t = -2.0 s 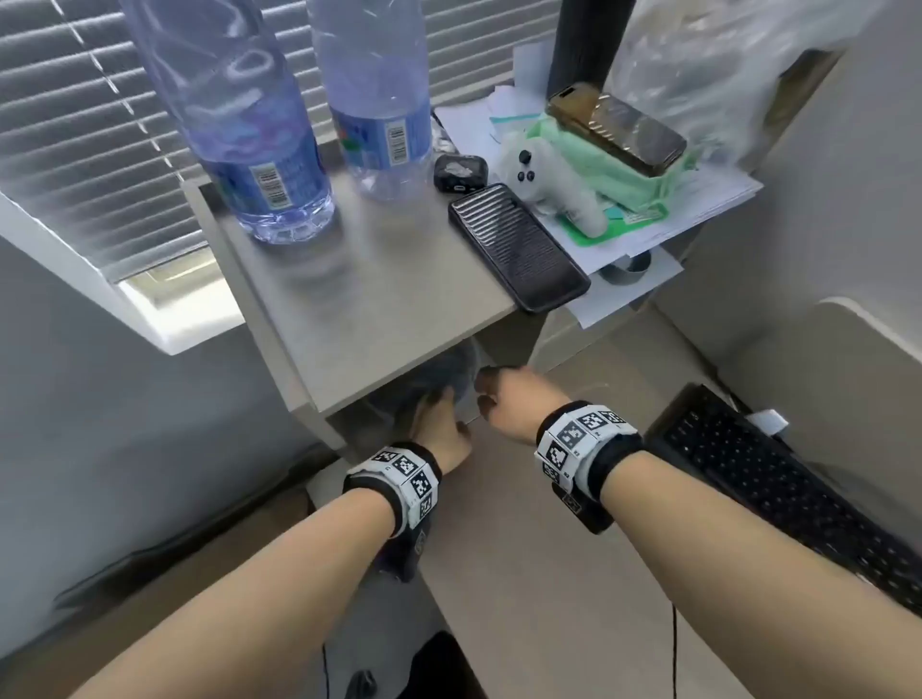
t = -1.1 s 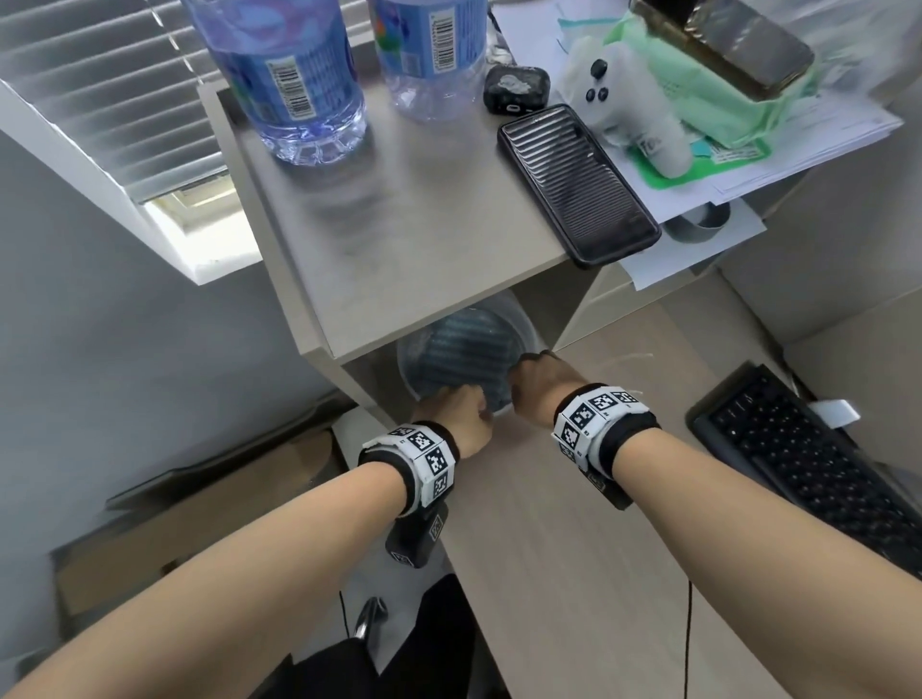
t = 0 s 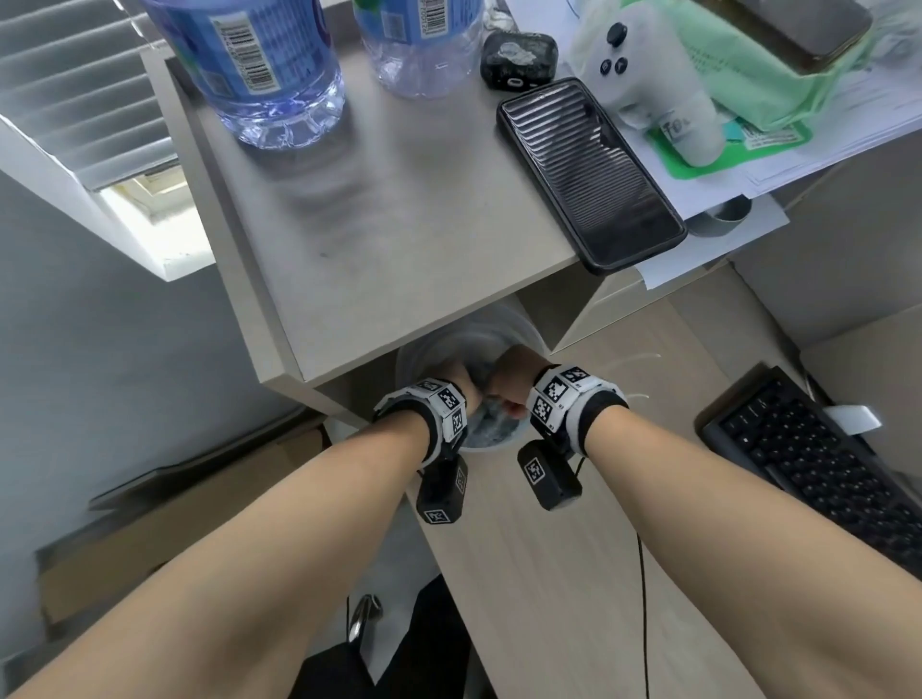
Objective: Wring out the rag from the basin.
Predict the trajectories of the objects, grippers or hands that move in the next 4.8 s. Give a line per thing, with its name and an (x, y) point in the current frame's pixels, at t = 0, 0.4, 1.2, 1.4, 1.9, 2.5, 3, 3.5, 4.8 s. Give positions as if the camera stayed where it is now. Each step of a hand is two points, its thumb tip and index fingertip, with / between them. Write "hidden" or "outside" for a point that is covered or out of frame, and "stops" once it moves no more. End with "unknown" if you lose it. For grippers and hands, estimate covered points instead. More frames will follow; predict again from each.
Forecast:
blue-gray cloth rag: (483, 382) (482, 391) (523, 412) (519, 404) (493, 409) (503, 396) (510, 369) (512, 386) (527, 390)
left hand: (476, 384)/(455, 380) (484, 399)/(470, 389) (493, 404)/(501, 373) (483, 408)/(484, 407) (471, 359)/(473, 369) (496, 412)/(489, 340) (522, 406)/(506, 367) (475, 401)/(485, 344) (480, 395)/(492, 350)
right hand: (486, 384)/(494, 398) (482, 386)/(497, 390) (520, 390)/(517, 379) (527, 380)/(526, 368) (506, 393)/(507, 372) (506, 391)/(499, 361) (530, 379)/(510, 347) (495, 340)/(489, 360) (498, 337)/(494, 363)

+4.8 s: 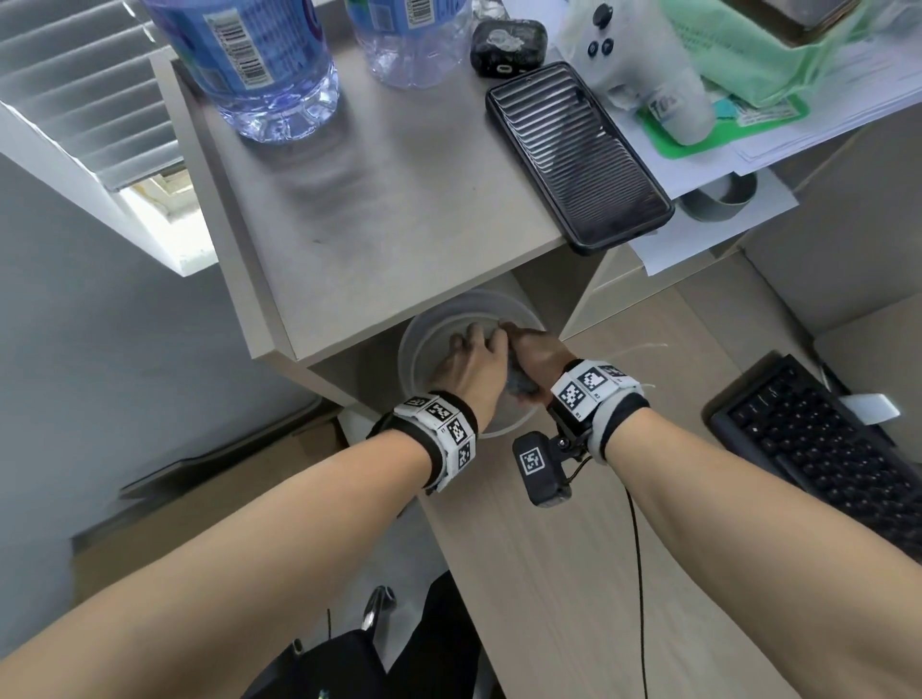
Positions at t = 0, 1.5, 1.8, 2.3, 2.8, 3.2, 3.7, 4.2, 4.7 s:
blue-gray cloth rag: (516, 372) (494, 372) (486, 377) (488, 367) (516, 410) (533, 405) (508, 391) (494, 404) (526, 397)
left hand: (479, 383)/(491, 340) (489, 383)/(484, 378) (511, 391)/(507, 381) (499, 396)/(498, 381) (491, 424)/(499, 393) (507, 386)/(509, 370) (514, 405)/(513, 412) (533, 429)/(511, 426) (500, 400)/(501, 381)
right hand: (497, 326)/(493, 351) (489, 350)/(488, 358) (478, 335)/(485, 348) (478, 320)/(475, 347) (499, 396)/(502, 395) (509, 364)/(509, 386) (500, 361)/(505, 365) (489, 362)/(496, 386) (513, 340)/(494, 399)

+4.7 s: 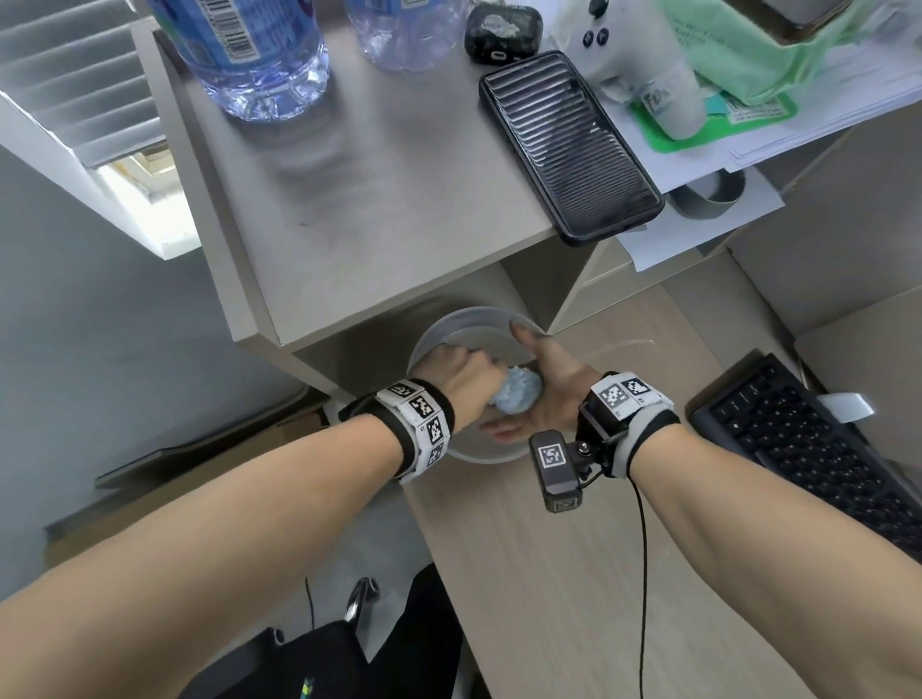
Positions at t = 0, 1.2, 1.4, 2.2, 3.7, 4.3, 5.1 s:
blue-gray cloth rag: (514, 389) (502, 385) (514, 403) (487, 373) (479, 347) (472, 379) (599, 445)
left hand: (489, 392)/(490, 373) (488, 401)/(478, 396) (498, 408)/(493, 376) (514, 402)/(509, 400) (499, 372)/(489, 358) (444, 336)/(500, 368) (547, 351)/(566, 399)
right hand: (503, 332)/(482, 391) (493, 370)/(495, 375) (494, 364)/(483, 399) (492, 340)/(503, 369) (491, 311)/(479, 337) (553, 310)/(537, 323) (632, 412)/(596, 413)

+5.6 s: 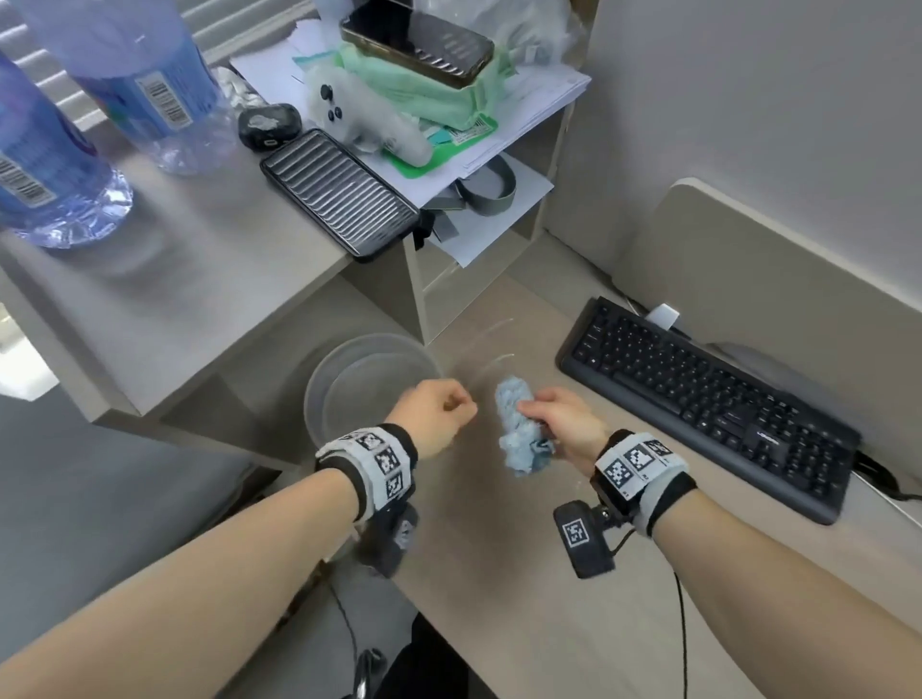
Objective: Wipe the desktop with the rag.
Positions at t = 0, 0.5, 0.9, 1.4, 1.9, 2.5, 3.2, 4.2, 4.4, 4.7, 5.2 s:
blue-gray cloth rag: (520, 427) (485, 364) (497, 325) (497, 350) (516, 312) (526, 277) (482, 319) (388, 404) (339, 479) (383, 434) (499, 463)
clear round plastic basin: (373, 396) (359, 385) (313, 359) (305, 359) stops
left hand: (474, 404)/(474, 407) (410, 421)/(425, 416) (375, 375)/(387, 375) (388, 373)/(395, 372) (404, 389)/(406, 374) (406, 379)/(402, 369) (404, 403)/(403, 379) (298, 500)/(314, 486) (293, 503)/(310, 466) (290, 507)/(308, 470) (344, 490)/(336, 479)
right hand: (514, 407)/(517, 404) (509, 409)/(481, 367) (518, 351)/(505, 318) (518, 372)/(503, 339) (537, 342)/(527, 311) (543, 304)/(532, 272) (489, 352)/(487, 317) (394, 437)/(395, 398) (367, 504)/(346, 466) (393, 463)/(394, 423) (500, 495)/(514, 461)

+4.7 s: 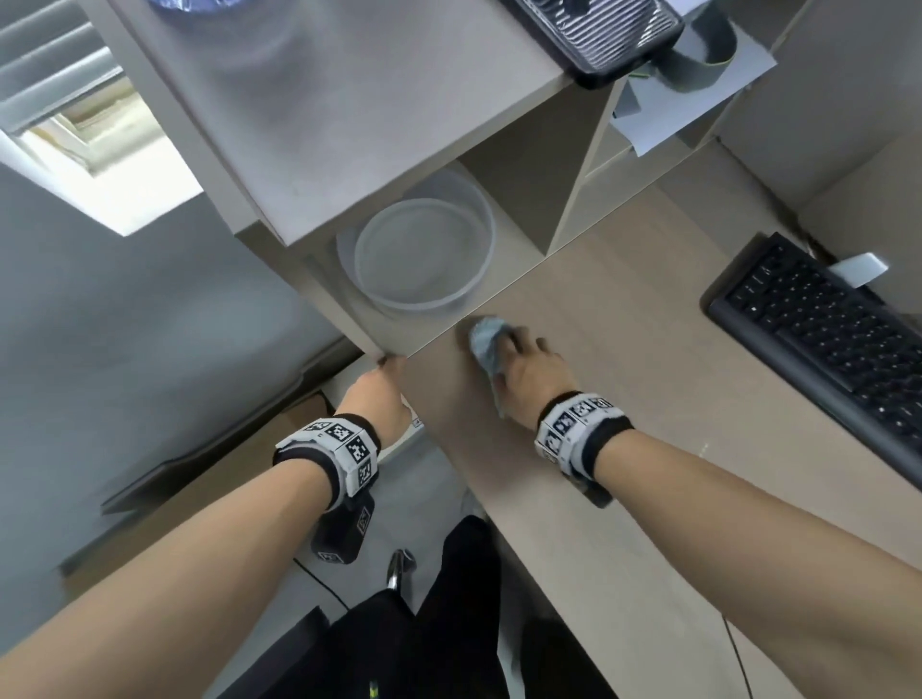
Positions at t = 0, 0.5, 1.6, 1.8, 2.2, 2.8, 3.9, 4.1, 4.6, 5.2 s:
blue-gray cloth rag: (490, 346) (617, 404) (714, 407) (639, 340) (599, 361) (510, 419) (700, 474) (774, 489) (743, 444) (761, 434)
left hand: (387, 403)/(405, 369) (443, 398)/(432, 385) (481, 387)/(501, 349) (475, 384)/(500, 346) (434, 384)/(447, 349) (402, 407)/(408, 394) (568, 431)/(572, 398) (602, 416)/(611, 386) (622, 387)/(626, 367) (640, 385)/(627, 379)
right hand: (498, 380)/(502, 337) (615, 439)/(633, 405) (695, 435)/(722, 400) (612, 374)/(635, 338) (596, 400)/(605, 358) (535, 466)/(516, 427) (671, 513)/(697, 467) (752, 522)/(782, 488) (722, 481)/(745, 439) (755, 480)/(767, 429)

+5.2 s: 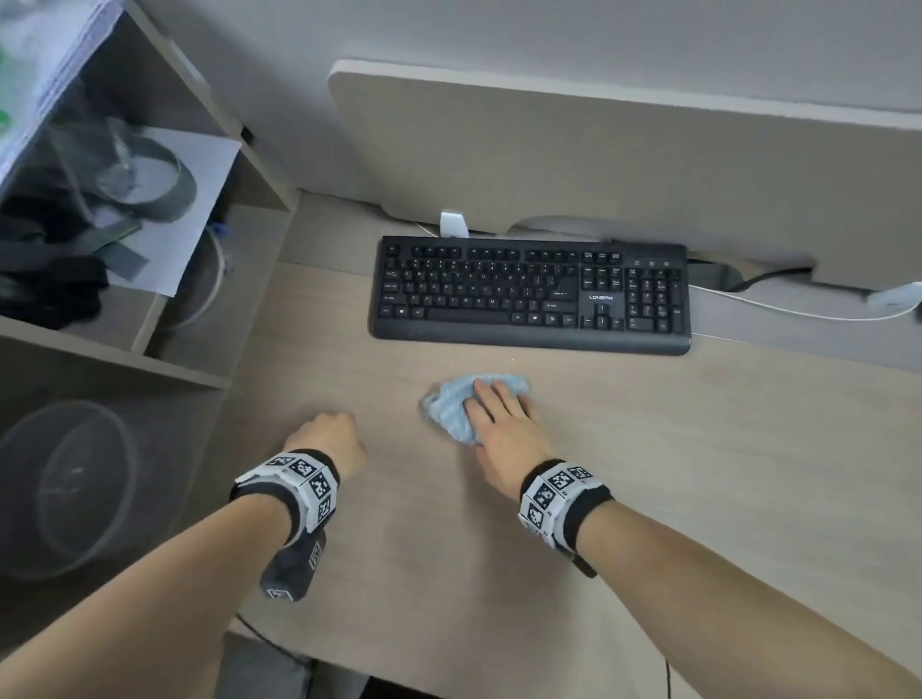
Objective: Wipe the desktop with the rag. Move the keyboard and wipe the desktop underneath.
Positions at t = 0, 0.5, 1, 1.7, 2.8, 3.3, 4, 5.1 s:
blue-gray cloth rag: (470, 404) (491, 448) (514, 472) stops
black computer keyboard: (530, 294) (530, 294) (528, 295) (527, 296) (525, 297) (518, 306) (524, 422) (514, 574)
left hand: (346, 447)/(347, 442) (355, 346)/(361, 343) (355, 331)/(361, 314) (358, 331)/(361, 314) (382, 300)/(373, 301) (396, 246)/(399, 276) (349, 316)/(357, 357) (364, 455)/(343, 490)
right hand: (486, 445)/(472, 396) (475, 477)/(496, 444) (513, 385)/(512, 357) (538, 384)/(525, 376) (618, 341)/(636, 333) (655, 265)/(680, 293) (713, 388)/(730, 433) (692, 528)/(720, 549)

